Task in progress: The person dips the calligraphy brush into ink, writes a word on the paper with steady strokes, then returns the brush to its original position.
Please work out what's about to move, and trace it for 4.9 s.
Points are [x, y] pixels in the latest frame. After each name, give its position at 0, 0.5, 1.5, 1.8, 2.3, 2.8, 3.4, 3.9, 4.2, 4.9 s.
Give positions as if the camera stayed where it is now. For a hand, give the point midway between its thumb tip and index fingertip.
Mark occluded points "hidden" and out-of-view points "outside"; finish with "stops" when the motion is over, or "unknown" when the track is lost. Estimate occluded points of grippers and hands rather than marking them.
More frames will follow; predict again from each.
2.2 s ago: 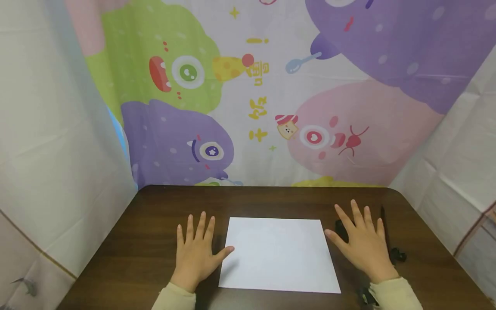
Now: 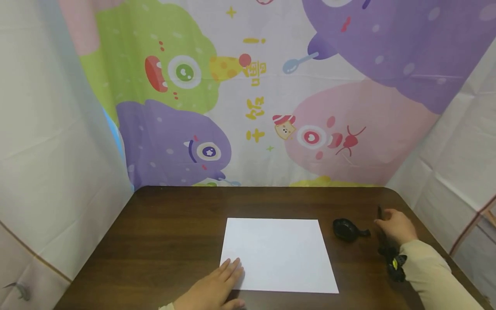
dark calligraphy brush: [384, 239] [384, 239] [385, 238] [385, 238] [388, 233] [391, 223] [390, 202] [387, 189] [385, 186] [373, 193]
right hand: [373, 212] [372, 217] [375, 230] [375, 229] [377, 221] [383, 209] [379, 194] [375, 183] [374, 182] [360, 192]

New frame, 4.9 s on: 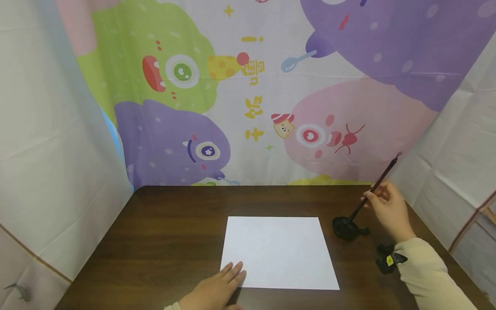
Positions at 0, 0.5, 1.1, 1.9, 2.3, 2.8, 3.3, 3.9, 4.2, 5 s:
dark calligraphy brush: [372, 191] [371, 196] [374, 197] [379, 187] [370, 185] [350, 184] [328, 186] [299, 188] [283, 190] [259, 193]
right hand: [359, 190] [358, 196] [361, 195] [366, 186] [357, 184] [338, 184] [319, 185] [292, 189] [277, 191] [253, 193]

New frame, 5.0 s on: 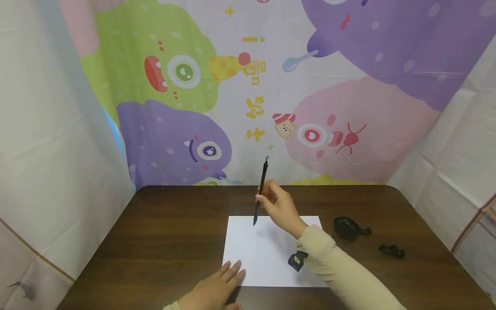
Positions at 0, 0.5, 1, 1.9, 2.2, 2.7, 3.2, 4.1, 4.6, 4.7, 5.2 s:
dark calligraphy brush: [260, 193] [254, 199] [248, 201] [245, 203] [246, 205] [245, 206] [245, 207] [245, 208] stops
right hand: [255, 193] [248, 199] [244, 201] [241, 202] [241, 203] [241, 204] [241, 204] [240, 206] stops

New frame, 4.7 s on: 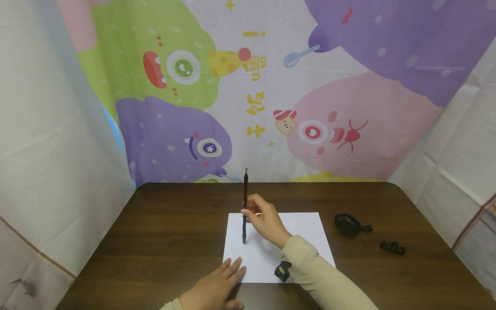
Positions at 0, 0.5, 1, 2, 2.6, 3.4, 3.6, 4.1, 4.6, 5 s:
dark calligraphy brush: [245, 208] [244, 210] [247, 205] [253, 198] [251, 200] [253, 202] [254, 203] [255, 204] stops
right hand: [241, 206] [241, 208] [242, 204] [247, 197] [246, 199] [248, 202] [249, 202] [250, 203] stops

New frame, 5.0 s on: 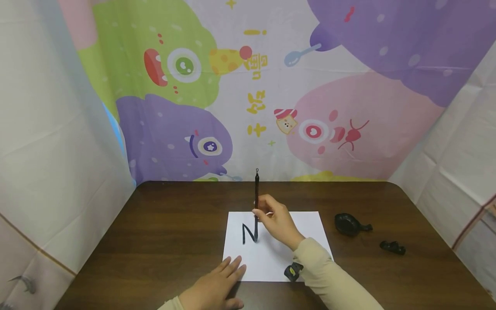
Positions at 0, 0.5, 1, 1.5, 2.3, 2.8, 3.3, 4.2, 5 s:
dark calligraphy brush: [257, 207] [259, 203] [260, 203] [259, 202] [260, 201] [261, 199] stops
right hand: [252, 205] [255, 202] [255, 201] [254, 201] [255, 199] [256, 197] [256, 195] [260, 193] [260, 197]

